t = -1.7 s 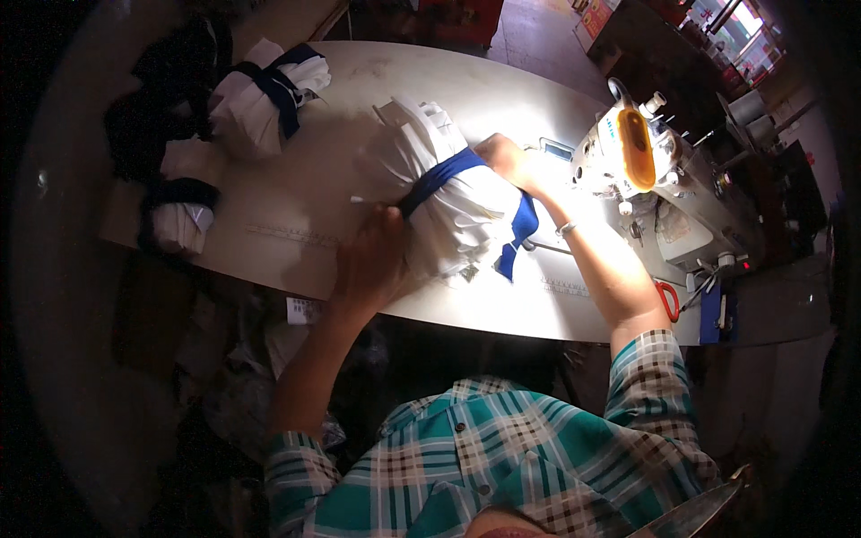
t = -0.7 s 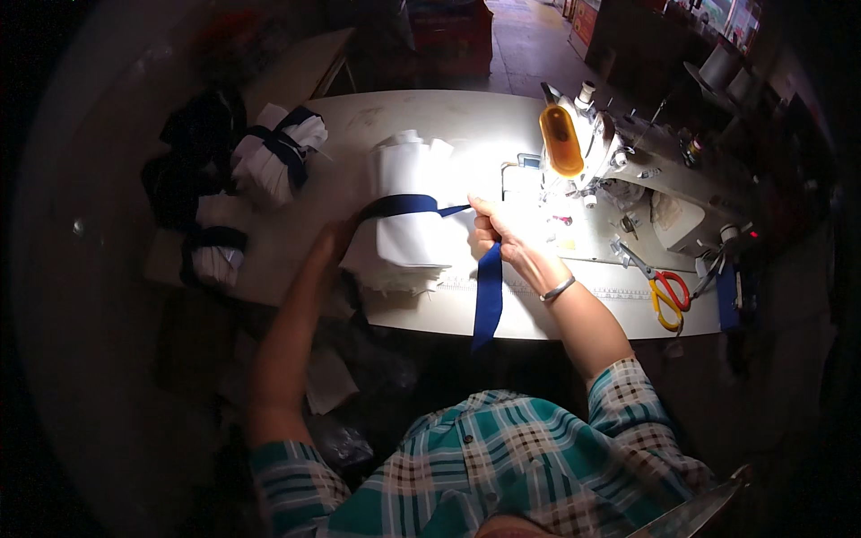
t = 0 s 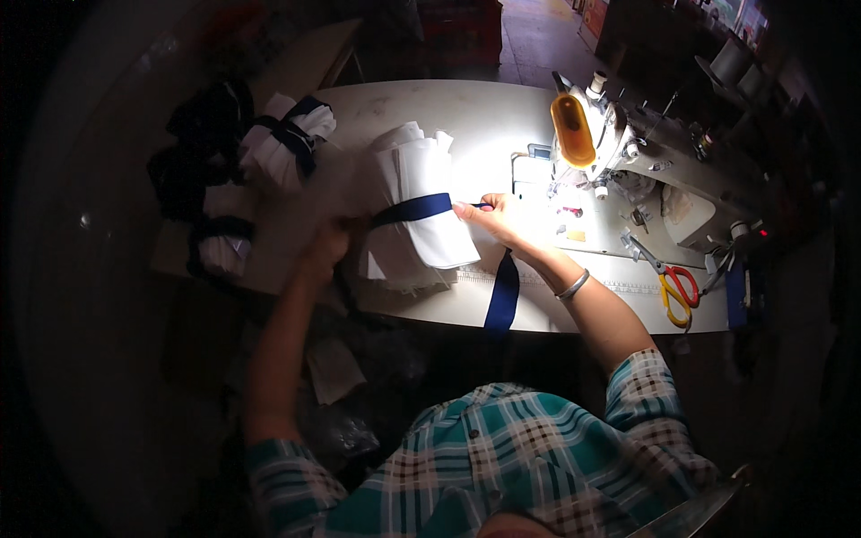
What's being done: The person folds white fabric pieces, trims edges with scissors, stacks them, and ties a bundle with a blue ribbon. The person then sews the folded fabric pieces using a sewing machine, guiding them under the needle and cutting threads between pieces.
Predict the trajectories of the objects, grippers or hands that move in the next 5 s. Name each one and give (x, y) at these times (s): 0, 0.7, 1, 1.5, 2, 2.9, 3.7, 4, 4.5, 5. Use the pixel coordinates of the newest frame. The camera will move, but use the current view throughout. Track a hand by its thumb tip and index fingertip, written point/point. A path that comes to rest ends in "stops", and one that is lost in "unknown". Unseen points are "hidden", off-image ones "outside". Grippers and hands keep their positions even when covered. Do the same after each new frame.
thick bundle of folded white fabric: (414, 211) (414, 195) (427, 232) (408, 251) (420, 250) (420, 259) (424, 257) (438, 253) (427, 270) (405, 245)
blue ribbon: (414, 208) (415, 178) (446, 207) (405, 210) (456, 198) (423, 187) (412, 235) (421, 236) (426, 260) (409, 238)
left hand: (365, 216)/(367, 224) (383, 176)/(347, 198) (424, 197)/(379, 199) (418, 182)/(391, 210) (401, 51)/(447, 83) (400, 192)/(417, 195) (351, 217)/(357, 245) (364, 234)/(380, 270) (382, 375)/(396, 391) (415, 258)/(393, 289)
right hand: (451, 207)/(474, 218) (428, 194)/(468, 188) (417, 191)/(442, 203) (470, 187)/(438, 167) (410, 173)/(408, 199) (413, 220)/(412, 210) (446, 161)/(422, 188) (428, 131)/(442, 168) (425, 141)/(421, 157) (356, 221)/(353, 200)

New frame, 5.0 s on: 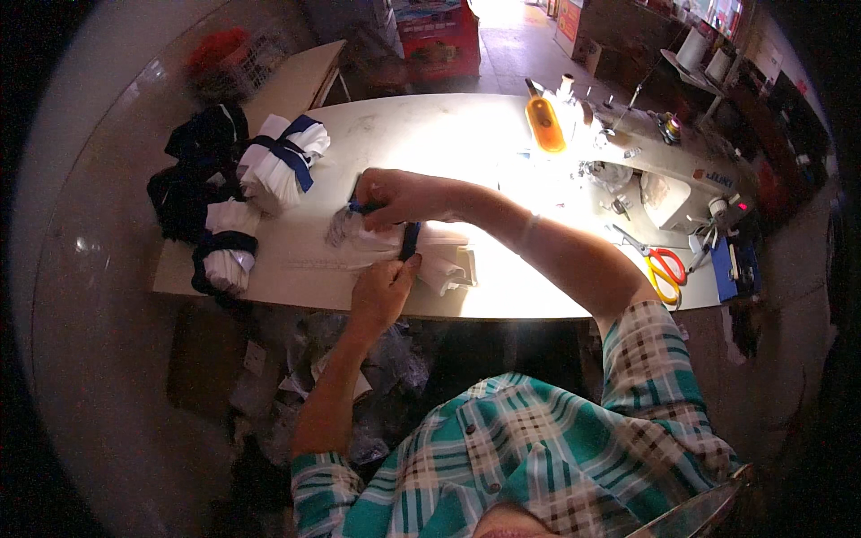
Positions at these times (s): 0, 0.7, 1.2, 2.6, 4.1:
thick bundle of folded white fabric: (406, 246) (407, 246) (421, 264) (421, 271) (430, 278)
blue ribbon: (409, 239) (365, 218) (395, 200) (394, 226) (437, 257)
left hand: (416, 258)/(396, 290) (329, 187)/(339, 232) (396, 217)/(380, 196) (384, 227)/(396, 231) (409, 302)/(379, 307)
right hand: (360, 224)/(356, 206) (387, 250)/(389, 250) (376, 216)/(379, 228) (411, 234)/(411, 228) (454, 265)/(462, 265)

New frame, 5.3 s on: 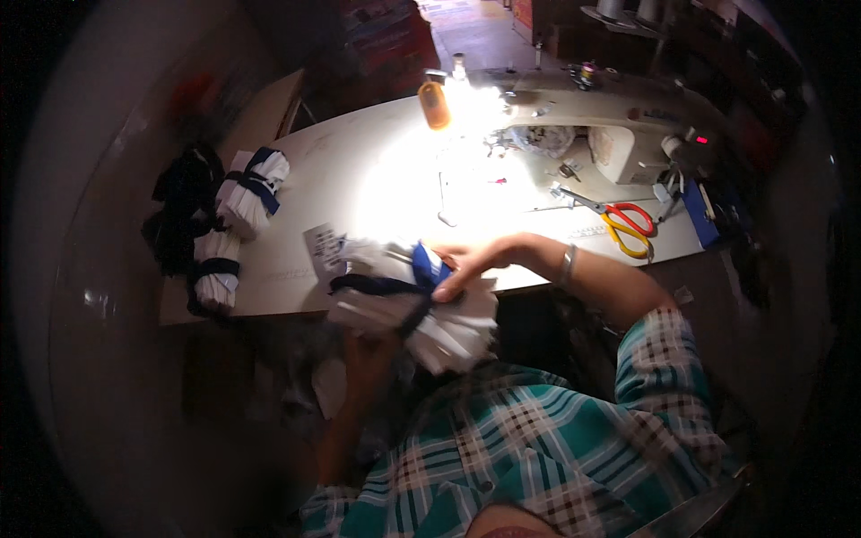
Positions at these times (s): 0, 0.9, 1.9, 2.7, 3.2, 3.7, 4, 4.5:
thick bundle of folded white fabric: (414, 303) (697, 415) hidden hidden hidden hidden hidden hidden
blue ribbon: (417, 289) (694, 418) hidden hidden hidden hidden hidden hidden
stack of flat white fabric pieces: (245, 200) (245, 200) (245, 200) (290, 193) (334, 225) (347, 225) stops
dark navy ribbon: (253, 186) (253, 186) (253, 186) (284, 189) (331, 221) (343, 216) (345, 194) (392, 227)
left hand: (395, 330)/(375, 309) (697, 478)/(688, 519) (486, 444)/(506, 399) (305, 237)/(271, 203) (389, 284)/(365, 236) (351, 259)/(318, 219) (352, 247)/(334, 208) (363, 249)/(351, 203)
right hand: (436, 297)/(413, 265) (698, 419)/(723, 403) (581, 318)/(574, 292) (488, 281)/(481, 273) (363, 216)/(345, 194) (375, 188)/(369, 184) (374, 149)/(369, 151) (365, 200)/(369, 186)

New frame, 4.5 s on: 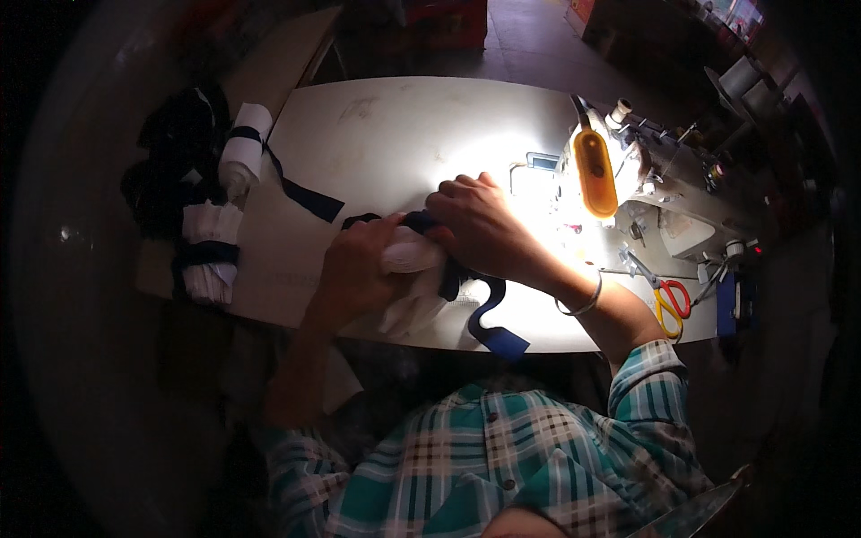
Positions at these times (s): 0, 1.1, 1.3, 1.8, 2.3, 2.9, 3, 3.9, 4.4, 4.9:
stack of flat white fabric pieces: (414, 266) (420, 272) (422, 263) (431, 258) (431, 258) (431, 258) (431, 258) (384, 240) (378, 247) (378, 247)
dark navy ribbon: (451, 262) (440, 255) (432, 255) (433, 281) (460, 311) (306, 252) (280, 211) stops
white fabric piece: hidden hidden hidden hidden hidden hidden hidden hidden (378, 240) (403, 244)
left hand: (407, 277)/(399, 217) (422, 237)/(428, 193) (433, 230)/(431, 191) (396, 193)/(385, 203) (391, 179)/(385, 189) (212, 244)/(203, 227) (272, 260)/(248, 230) (371, 253)/(362, 215) (321, 246)/(313, 238) (395, 231)/(386, 226)
right hand: (427, 228)/(433, 210) (442, 277)/(448, 254) (444, 282)/(441, 266) (479, 340)/(466, 332) (597, 463)/(591, 442) (509, 275)/(501, 227) (492, 276)/(484, 213) (435, 326)/(411, 279) (473, 334)/(456, 292) (527, 359)/(520, 332)

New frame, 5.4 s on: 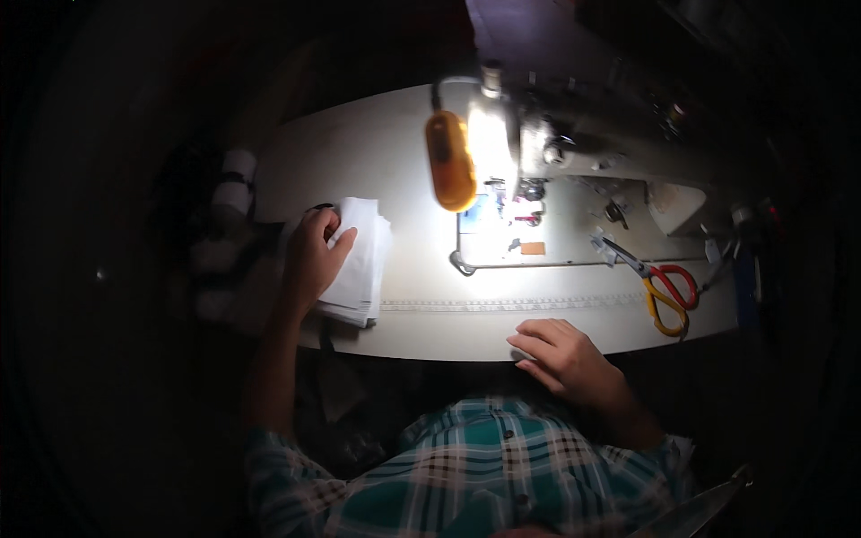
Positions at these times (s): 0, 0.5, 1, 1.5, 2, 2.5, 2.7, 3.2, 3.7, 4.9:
white fabric piece: (351, 256) (488, 286) (474, 287) (472, 287) (473, 286) (486, 271) (490, 265) (493, 262) (495, 257) (480, 242)
left hand: (354, 234)/(341, 234) (467, 257)/(463, 240) (480, 257)/(476, 244) (491, 246)/(480, 245) (491, 247)/(480, 244) (484, 267)/(495, 246) (489, 259)/(497, 238) (488, 264)/(496, 248) (488, 259)/(495, 245) (493, 281)/(502, 270)
right hand: (523, 363)/(517, 342) (553, 304)/(547, 287) (528, 271)/(506, 263) (523, 275)/(505, 266) (523, 270)/(504, 260) (527, 252)/(506, 238) (531, 245)/(510, 232) (533, 247)/(511, 232) (532, 251)/(512, 234) (529, 261)/(510, 252)

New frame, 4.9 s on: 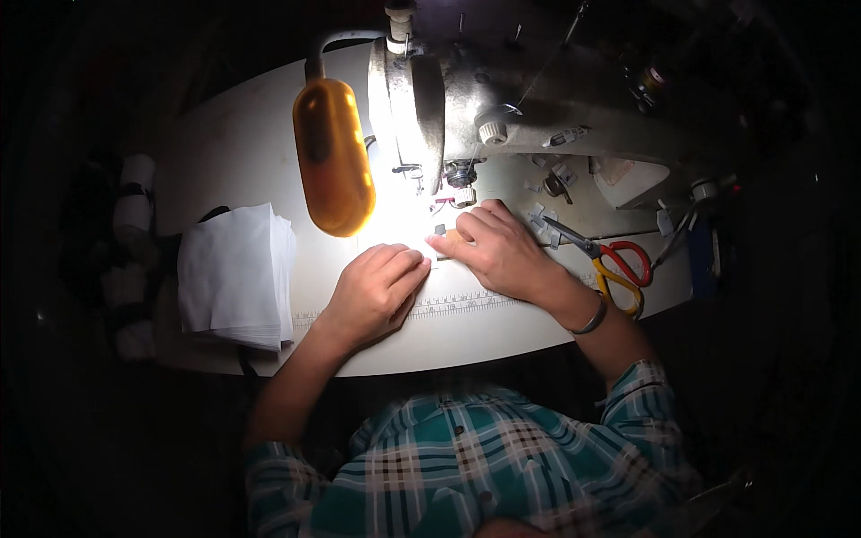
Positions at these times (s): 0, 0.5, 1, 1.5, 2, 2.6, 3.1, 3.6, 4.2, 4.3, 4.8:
white fabric piece: (397, 235) (397, 222) (395, 205) (394, 185) (400, 160) (376, 127) (360, 113) stops
white fabric piece: hidden hidden hidden hidden hidden hidden hidden (251, 260) (256, 263) (255, 261) (391, 282)
left hand: (418, 275)/(427, 263) (411, 267)/(425, 248) (407, 257)/(417, 232) (406, 237)/(412, 213) (404, 224)/(410, 202) (411, 167)/(415, 141) (261, 239)/(251, 213) (197, 277)/(193, 278) (232, 245)/(208, 233) (241, 245)/(222, 234) (356, 258)/(349, 238)
right hand: (458, 248)/(435, 239) (458, 251)/(433, 241) (458, 240)/(433, 230) (460, 232)/(431, 214) (462, 233)/(435, 215) (466, 236)/(449, 219) (501, 213)/(498, 202) (546, 178)/(549, 176) (525, 190)/(526, 192) (514, 195)/(515, 197) (451, 232)/(442, 227)

